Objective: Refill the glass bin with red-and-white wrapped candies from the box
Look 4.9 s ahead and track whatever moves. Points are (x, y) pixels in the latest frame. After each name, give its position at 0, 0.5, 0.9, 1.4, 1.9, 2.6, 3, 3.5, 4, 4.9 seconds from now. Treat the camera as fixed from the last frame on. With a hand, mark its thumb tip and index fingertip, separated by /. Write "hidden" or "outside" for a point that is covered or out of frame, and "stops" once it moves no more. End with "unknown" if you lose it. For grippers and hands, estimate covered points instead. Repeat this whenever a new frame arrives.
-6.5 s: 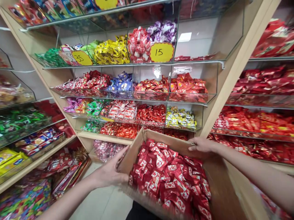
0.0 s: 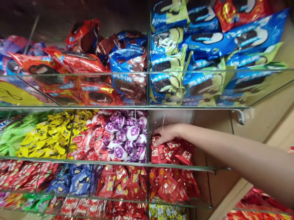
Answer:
red-and-white wrapped candy: hidden hidden hidden (187, 146) (190, 143) (198, 145) (201, 146) (198, 146) (194, 146) (153, 131)

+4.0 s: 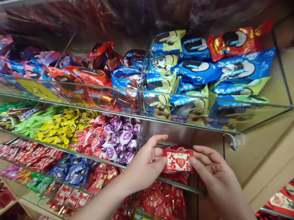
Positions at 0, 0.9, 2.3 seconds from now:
red-and-white wrapped candy: (178, 161) (141, 139) (167, 159)
left hand: (170, 159)/(169, 139) (130, 155)/(127, 141) (158, 159)/(152, 142)
right hand: (191, 157)/(194, 148) (148, 164)/(146, 155) (182, 159)/(177, 147)

